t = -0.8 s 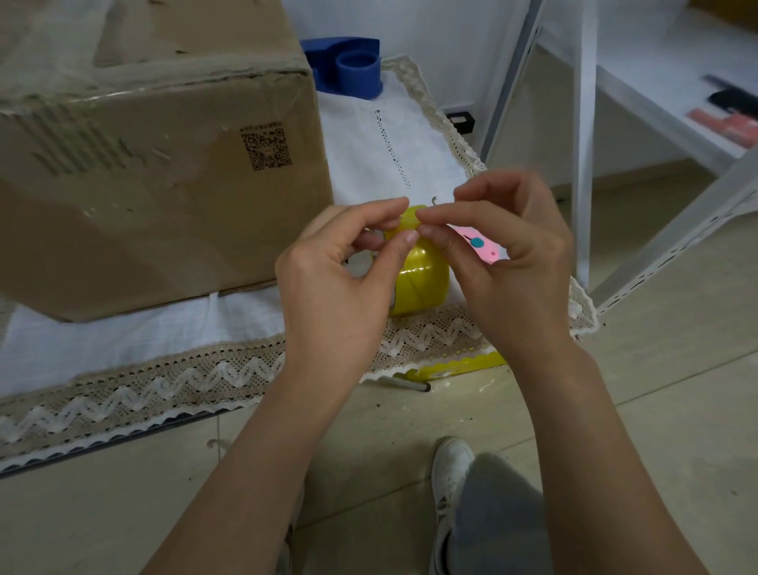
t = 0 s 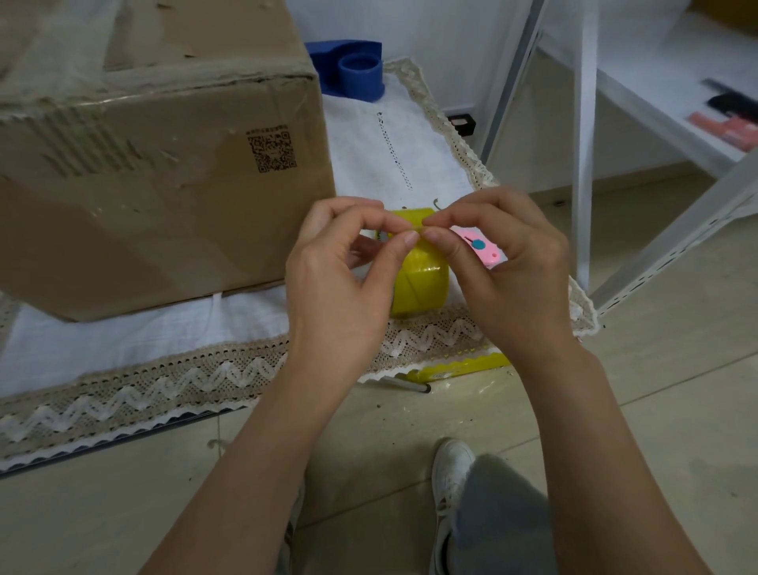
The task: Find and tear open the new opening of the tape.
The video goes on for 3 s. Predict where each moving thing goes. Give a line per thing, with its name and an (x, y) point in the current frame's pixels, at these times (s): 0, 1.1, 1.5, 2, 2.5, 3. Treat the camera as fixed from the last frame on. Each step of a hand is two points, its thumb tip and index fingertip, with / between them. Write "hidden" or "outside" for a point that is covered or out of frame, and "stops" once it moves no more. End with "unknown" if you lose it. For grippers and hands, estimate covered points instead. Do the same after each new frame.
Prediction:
yellow tape roll: (416, 263) (420, 215) (395, 118) (389, 124) (389, 137) (381, 140)
left hand: (409, 230)/(406, 221) (428, 248)/(405, 218) (396, 272)/(388, 252) (388, 270)/(379, 253) (388, 271)/(380, 251) (376, 290)/(375, 265)
right hand: (432, 223)/(432, 220) (431, 209)/(433, 208) (397, 129)/(397, 116) (367, 133)/(364, 128) (373, 148)/(363, 136) (367, 173)/(369, 133)

